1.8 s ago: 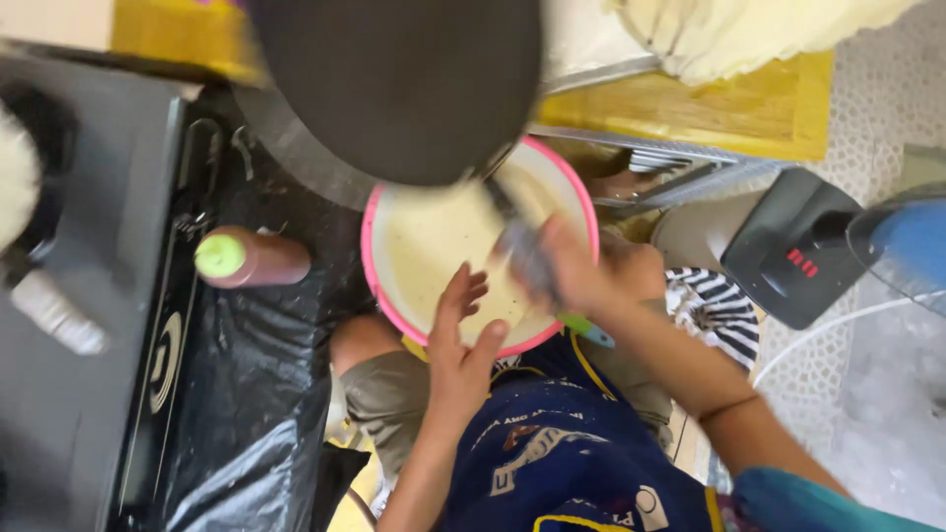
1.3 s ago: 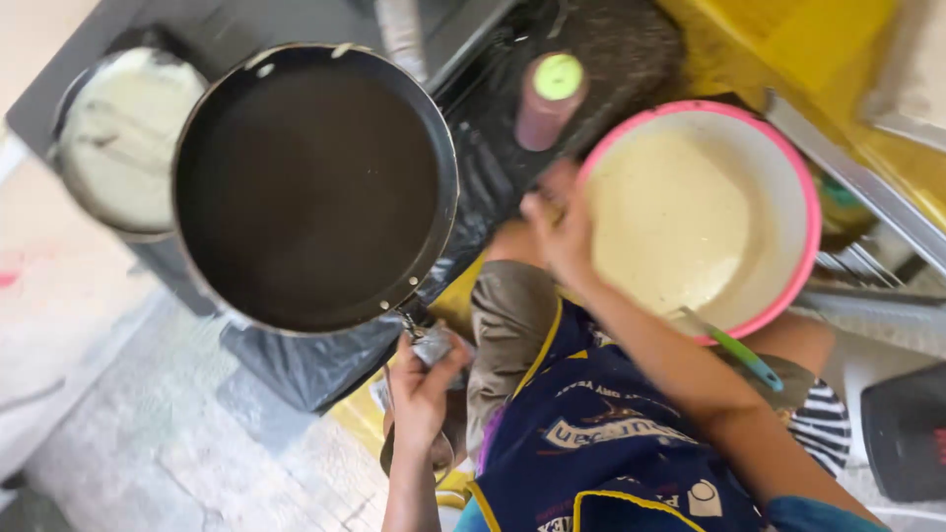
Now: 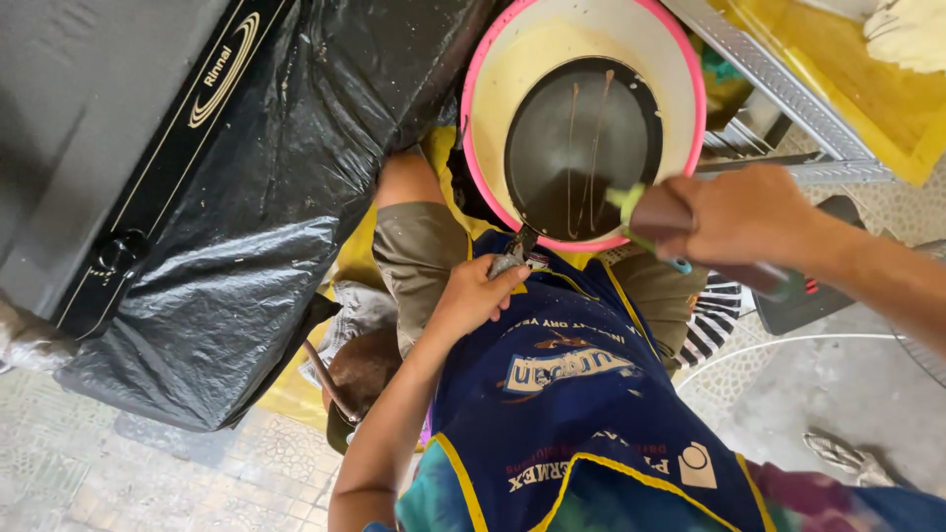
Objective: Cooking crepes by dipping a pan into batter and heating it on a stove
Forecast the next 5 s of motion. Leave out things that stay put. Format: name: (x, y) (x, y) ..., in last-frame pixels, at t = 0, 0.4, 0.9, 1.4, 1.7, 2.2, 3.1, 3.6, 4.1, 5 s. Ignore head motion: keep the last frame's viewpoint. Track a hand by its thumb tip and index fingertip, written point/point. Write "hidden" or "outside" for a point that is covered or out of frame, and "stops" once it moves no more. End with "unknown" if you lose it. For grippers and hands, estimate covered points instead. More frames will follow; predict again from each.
black frying pan with wrapped handle: (582, 151) (290, 114) (450, 114) (626, 156) (619, 139) (567, 119) (585, 61) (582, 67) (656, 133) (648, 121)
chocolate squeeze bottle with green cap: (695, 233) (484, 9) outside stops
ladle with green and blue handle: (641, 238) (641, 238) (641, 238) (641, 238) (641, 238) (652, 185) (702, 132) (715, 120) (705, 149) (753, 138)
left hand: (526, 270)/(507, 289) (378, 313)/(371, 330) (440, 298)/(414, 319) (544, 294)/(526, 300) (546, 267)/(528, 274) (506, 234)/(468, 256) (529, 159)/(511, 188) (546, 208)/(545, 228) (598, 196)/(576, 226) (570, 225)/(547, 239)
right hand: (654, 254)/(666, 196) (450, 30)/outside (612, 86)/(593, 80) (785, 257)/(797, 246) (730, 267)/(738, 271) (695, 212)/(689, 215) (783, 212)/(782, 167) (807, 218)/(807, 173) (760, 231)/(778, 193) (803, 237)/(818, 199)

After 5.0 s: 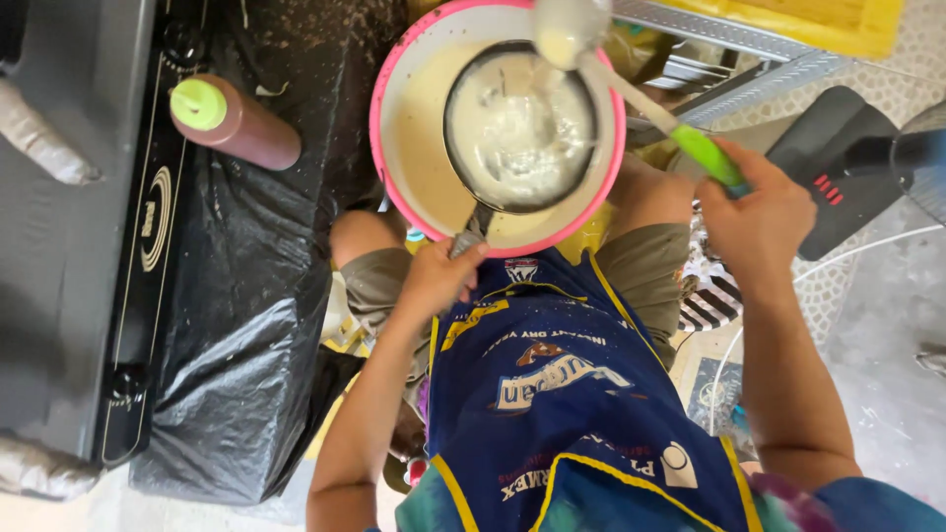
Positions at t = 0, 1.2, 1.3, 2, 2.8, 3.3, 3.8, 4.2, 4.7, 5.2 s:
black frying pan with wrapped handle: (522, 127) (476, 142) (473, 141) (89, 207) outside outside outside outside stops
black frying pan with wrapped handle: hidden outside outside outside outside outside outside outside (116, 317) (471, 174)
chocolate squeeze bottle with green cap: (236, 124) (236, 124) (236, 124) (236, 124) (236, 124) (236, 124) (236, 124) (241, 119) (247, 113) (524, 177)
ladle with green and blue handle: (639, 100) (572, 219) (593, 217) stops
crepe with chocolate lines: hidden outside outside (124, 227) outside outside outside outside hidden hidden
left hand: (486, 246)/(474, 264) (412, 255)/(417, 259) (432, 248)/(430, 259) (208, 358)/(238, 368) (32, 427)/(80, 415) unknown
right hand: (712, 183)/(716, 140) (581, 253)/(581, 201) (493, 256)/(503, 224) outside (618, 191)/(566, 153) (773, 24)/outside outside (483, 176)/(436, 221) (238, 158)/(238, 71) (517, 220)/(525, 152)

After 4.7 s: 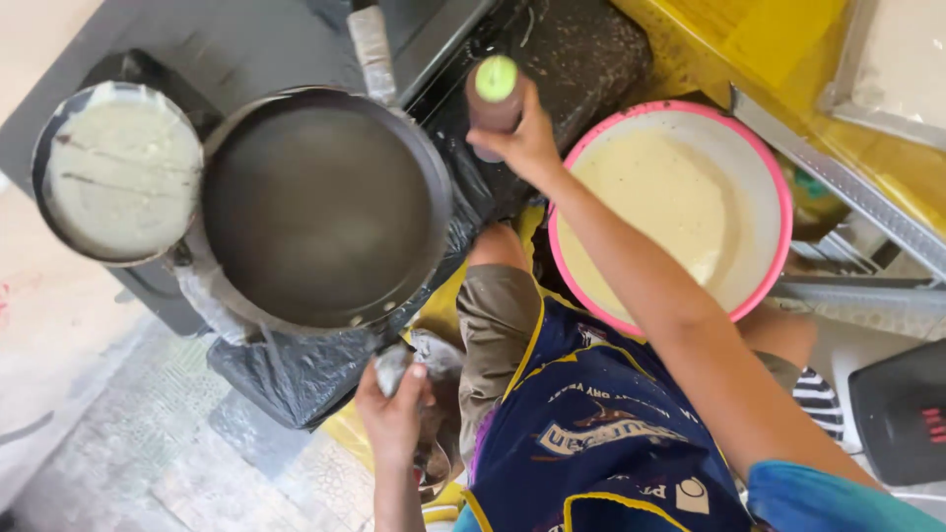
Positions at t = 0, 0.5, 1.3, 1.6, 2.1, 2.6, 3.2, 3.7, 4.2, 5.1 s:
black frying pan with wrapped handle: (321, 210) (649, 243) (650, 232) (382, 181) (555, 194) (641, 211) (670, 186) (640, 170) (715, 175) (742, 229)
chocolate squeeze bottle with green cap: (495, 106) (708, 269) (813, 245) (565, 140) (471, 129) stops
ladle with green and blue handle: (714, 331) (714, 331) (714, 331) (728, 320) (753, 299) (783, 275) (785, 248) (810, 199) (780, 249) (843, 250)
left hand: (417, 363)/(410, 367) (585, 339)/(567, 354) (579, 338)/(567, 354) (443, 360)/(447, 359) (516, 359)/(492, 350) (570, 295)/(531, 306) (604, 249)/(578, 274) (578, 259)/(581, 268) (647, 257)/(644, 283) (646, 319)/(635, 329)
right hand: (469, 136)/(509, 74) (684, 301)/(716, 249) (760, 238)/(819, 210) (537, 163)/(577, 105) (641, 293)/(655, 264) (834, 312)/(835, 313) (851, 317)/(857, 272) (866, 280)/(868, 234) (851, 332)/(844, 287) (903, 356)/(908, 305)

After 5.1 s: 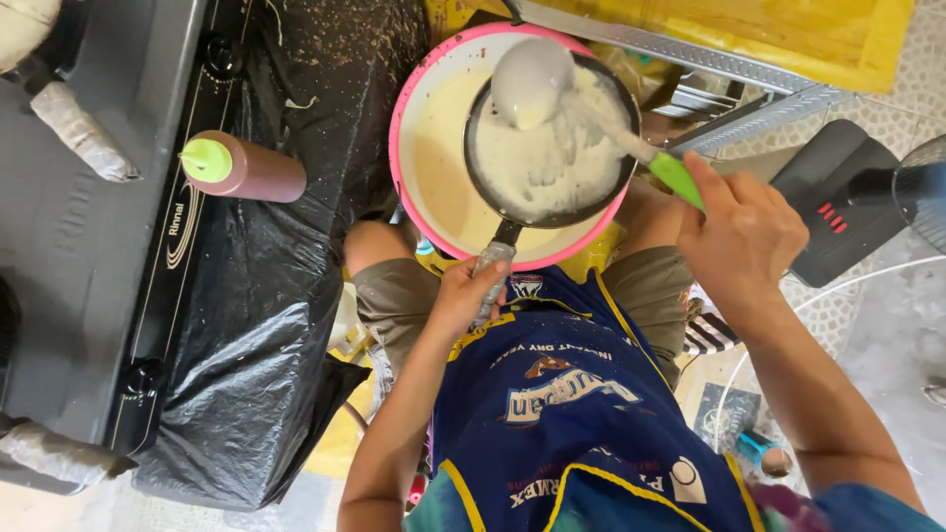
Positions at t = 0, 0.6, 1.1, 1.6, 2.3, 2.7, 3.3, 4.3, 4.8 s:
black frying pan with wrapped handle: (551, 140) (557, 146) (499, 147) (516, 139) (500, 125) (474, 137) (154, 24) outside hidden
black frying pan with wrapped handle: (21, 27) (21, 27) (21, 27) (21, 27) hidden hidden outside outside outside
ladle with green and blue handle: (613, 130) (609, 117) (591, 203) (582, 229) (602, 243) stops
crepe with chocolate lines: (18, 24) (18, 24) (18, 24) (18, 24) hidden hidden hidden outside outside
left hand: (503, 265)/(502, 277) (502, 267)/(498, 281) (424, 250)/(395, 236) (429, 266)/(410, 244) (470, 266)/(463, 255) (466, 270)/(458, 271) (227, 180)/(263, 189) (20, 108)/(87, 100) unknown
right hand: (710, 202)/(691, 155) (691, 191)/(687, 142) (635, 231)/(624, 215) (605, 249)/(593, 237) (350, 286)/(313, 276) (80, 186)/(72, 101) outside (791, 94)/(837, 52) (778, 81)/(852, 17)

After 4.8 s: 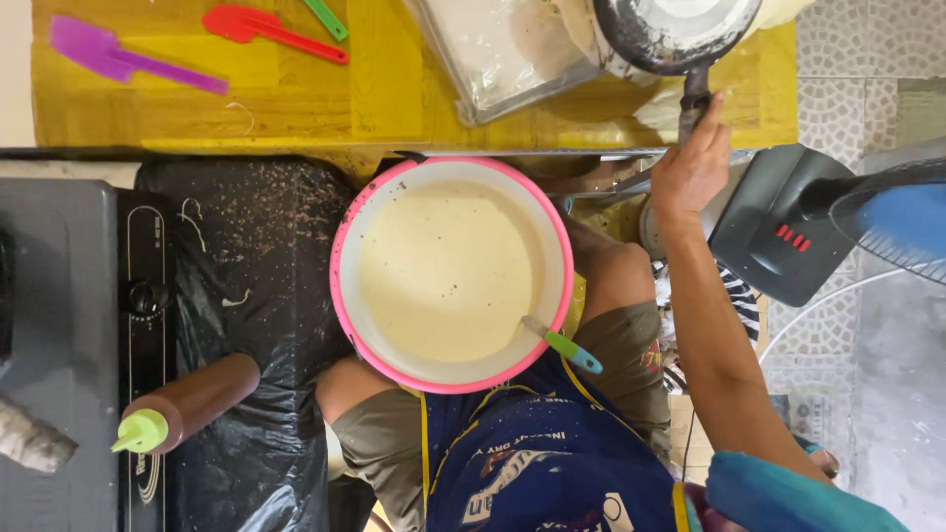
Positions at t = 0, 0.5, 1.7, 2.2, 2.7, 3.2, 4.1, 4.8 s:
black frying pan with wrapped handle: (677, 21) (711, 18) outside outside outside (409, 144) outside (254, 314)
crepe with chocolate lines: (672, 41) (624, 39) (647, 1) outside (692, 9) outside hidden hidden
right hand: (680, 152)/(725, 96) (700, 133)/(748, 64) outside outside outside outside (370, 361)/(346, 337) unknown

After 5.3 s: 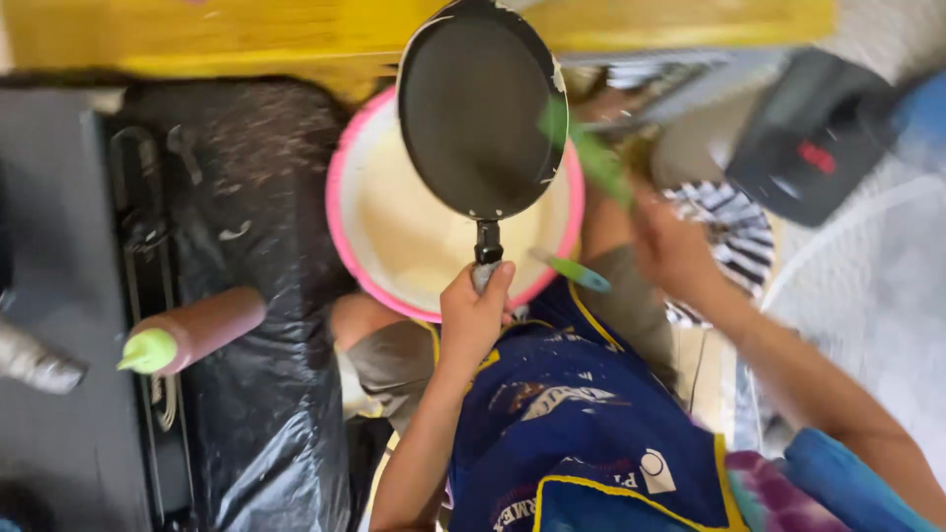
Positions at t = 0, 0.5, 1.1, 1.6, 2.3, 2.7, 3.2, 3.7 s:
black frying pan with wrapped handle: (482, 111) (739, 231) (737, 240) (763, 266) (749, 252) (777, 263) (591, 179) (247, 342)
green spatula: (585, 151) (741, 291) (797, 292) (792, 275) (784, 251) (773, 290) (721, 191) hidden
left hand: (508, 269)/(504, 293) (677, 339)/(643, 339) (681, 325)/(661, 339) (697, 322)/(680, 349) (702, 342)/(653, 335) (718, 353)/(666, 338) (563, 377)/(552, 385) (399, 477)/(402, 460)
right hand: (637, 226)/(627, 193) (730, 344)/(738, 314) (753, 335)/(759, 312) (721, 321)/(720, 310) (725, 286)/(728, 270) (729, 311)/(725, 298) (717, 250)/(716, 219) unknown

